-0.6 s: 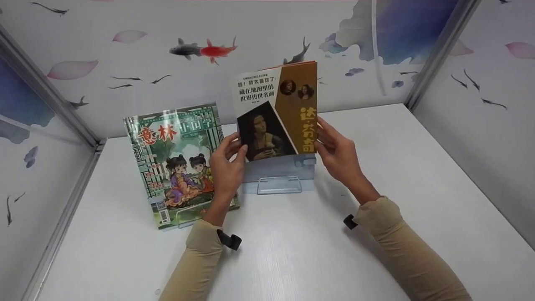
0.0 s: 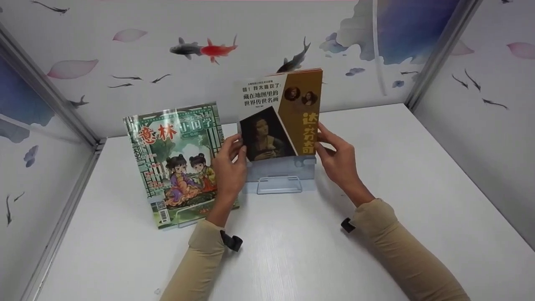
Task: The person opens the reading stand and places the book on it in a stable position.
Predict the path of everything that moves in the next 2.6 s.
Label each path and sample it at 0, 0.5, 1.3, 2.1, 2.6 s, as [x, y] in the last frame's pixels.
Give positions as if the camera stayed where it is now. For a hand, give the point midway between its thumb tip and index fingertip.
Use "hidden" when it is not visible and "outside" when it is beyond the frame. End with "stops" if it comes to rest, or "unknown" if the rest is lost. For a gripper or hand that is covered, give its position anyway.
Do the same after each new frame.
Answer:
white and brown Da Vinci art book: [278, 116] [283, 118] [278, 126] [279, 142] [278, 146]

